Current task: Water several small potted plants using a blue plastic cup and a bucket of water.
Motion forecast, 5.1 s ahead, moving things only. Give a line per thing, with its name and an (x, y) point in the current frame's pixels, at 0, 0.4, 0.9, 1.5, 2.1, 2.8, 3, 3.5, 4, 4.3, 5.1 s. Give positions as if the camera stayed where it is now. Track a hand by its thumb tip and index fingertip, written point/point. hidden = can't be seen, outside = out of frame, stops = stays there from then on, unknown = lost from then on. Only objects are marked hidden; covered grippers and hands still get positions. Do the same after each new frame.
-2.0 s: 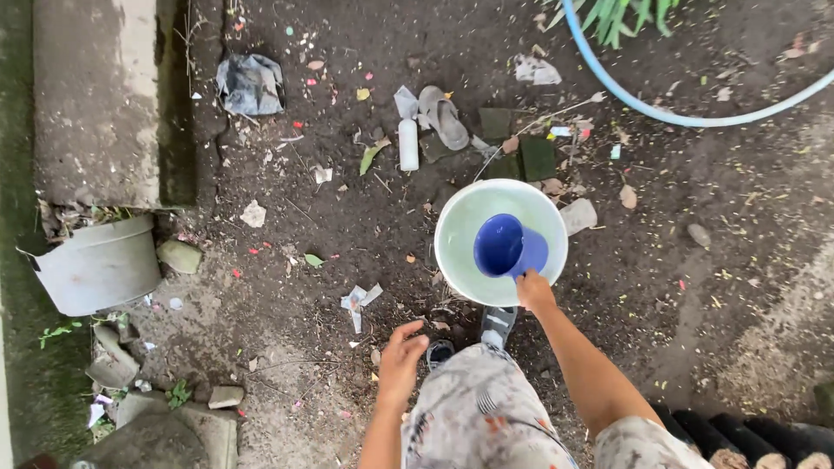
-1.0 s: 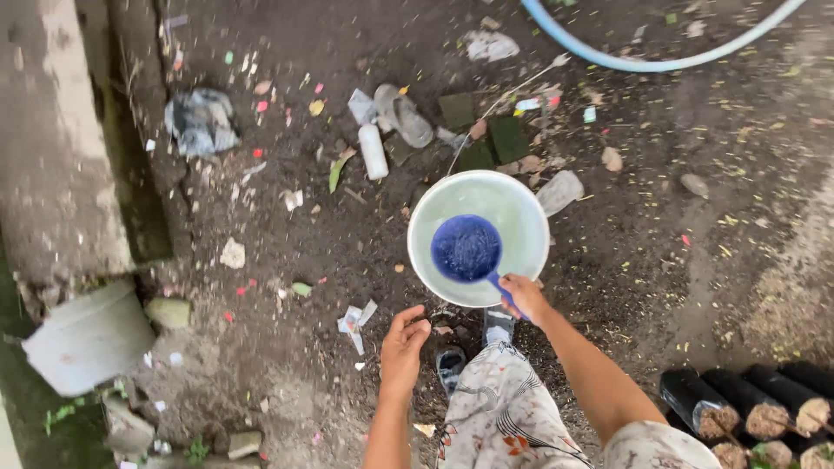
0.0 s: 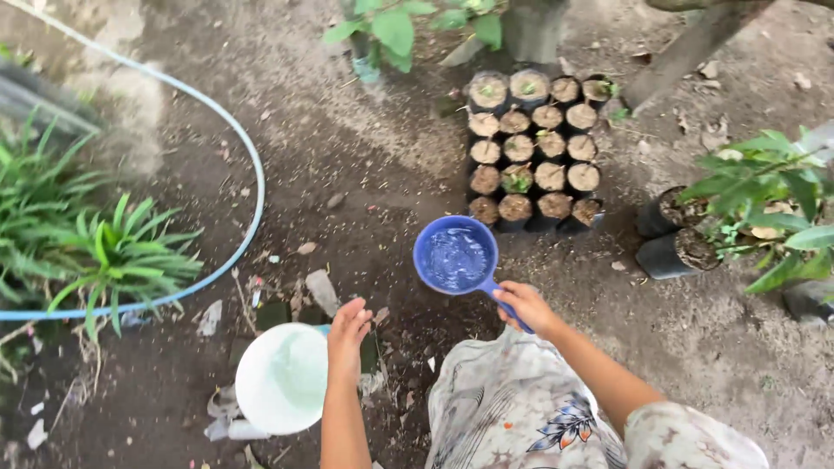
blue plastic cup with handle: (456, 255) (549, 239) (563, 223) (551, 246) (555, 248) (561, 247) (559, 249) (561, 249) (572, 242) stops
left hand: (361, 315)/(359, 302) (441, 235)/(440, 222) (447, 212)/(448, 201) (455, 214)/(457, 206) (459, 233)/(458, 227) (534, 263)/(526, 260) (532, 264)/(527, 261) (533, 264)/(529, 262) (549, 262)/(540, 250) (541, 262)/(531, 253) (517, 263)/(514, 260)
right hand: (496, 292)/(494, 299) (573, 281)/(567, 287) (573, 268)/(567, 271) (559, 289)/(553, 289) (568, 286)/(564, 294) (575, 283)/(573, 290) (573, 283)/(571, 291) (574, 281)/(573, 288) (584, 274)/(583, 282) stops

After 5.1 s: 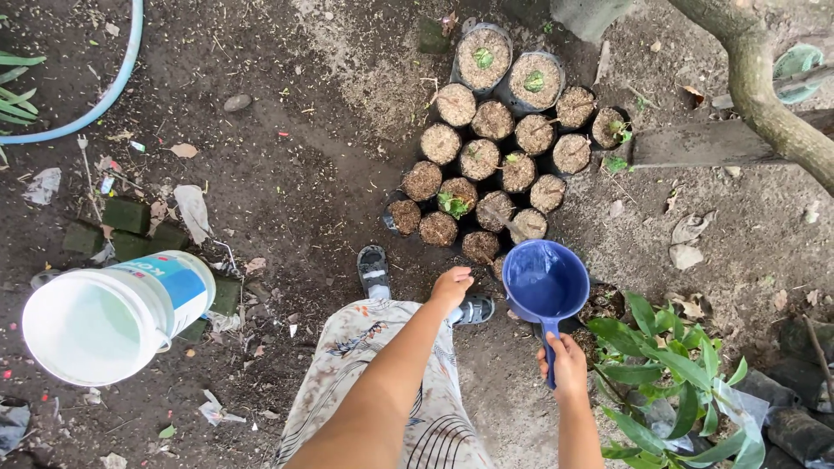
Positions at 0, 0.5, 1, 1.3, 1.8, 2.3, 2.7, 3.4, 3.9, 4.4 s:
blue plastic cup with handle: (546, 283) (556, 268) (562, 259) (558, 262) (568, 266) (567, 254) (565, 244) (549, 251) (548, 243) (544, 239)
left hand: (475, 276)/(473, 266) (518, 226)/(528, 224) (539, 205)/(532, 215) (534, 212)/(540, 216) (539, 217)/(543, 226) (531, 195)/(531, 206) (524, 197)/(526, 195) (399, 194)/(395, 191) (388, 199)/(385, 192) (385, 198)/(388, 192)
right hand: (550, 333)/(545, 337) (560, 327)/(560, 328) (562, 317)/(563, 317) (559, 321)/(560, 322) (566, 324)/(569, 323) (565, 315)/(569, 314) (563, 303)/(566, 303) (547, 304)/(548, 303) (540, 292)/(541, 295) (535, 290)/(535, 293)

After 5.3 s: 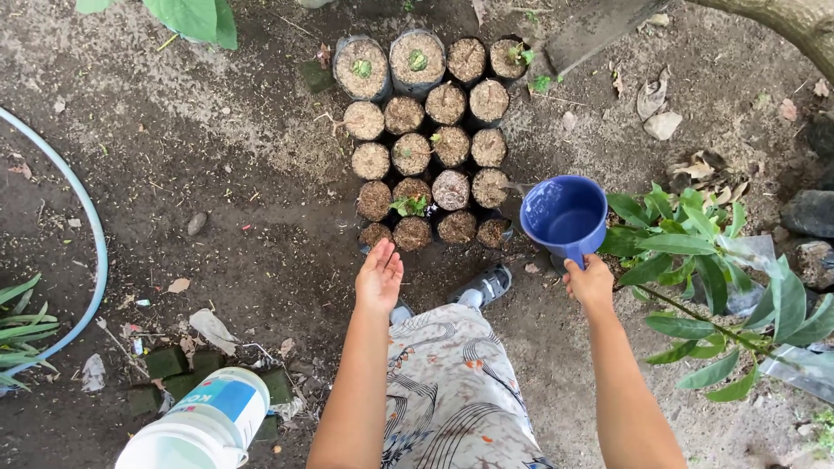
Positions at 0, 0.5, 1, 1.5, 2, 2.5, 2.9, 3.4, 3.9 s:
blue plastic cup with handle: (564, 216) (554, 211) (556, 218) (567, 212) (562, 199) (551, 206) (560, 213) (571, 199) (577, 203)
right hand: (567, 261)/(570, 263) (559, 258)/(563, 261) (560, 265)/(564, 266) (567, 256)/(573, 259) (562, 245)/(568, 246) (553, 252)/(559, 253) (560, 258)/(568, 259) (568, 244)/(579, 246) (575, 249)/(583, 249)

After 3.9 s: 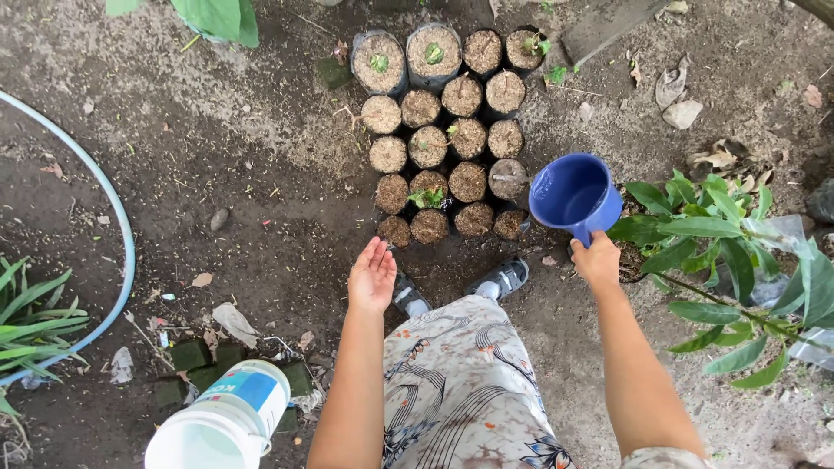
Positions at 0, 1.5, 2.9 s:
blue plastic cup with handle: (575, 194) (569, 200) (570, 176)
right hand: (574, 239)/(583, 240) (570, 243)/(579, 245) (570, 217)/(582, 220)

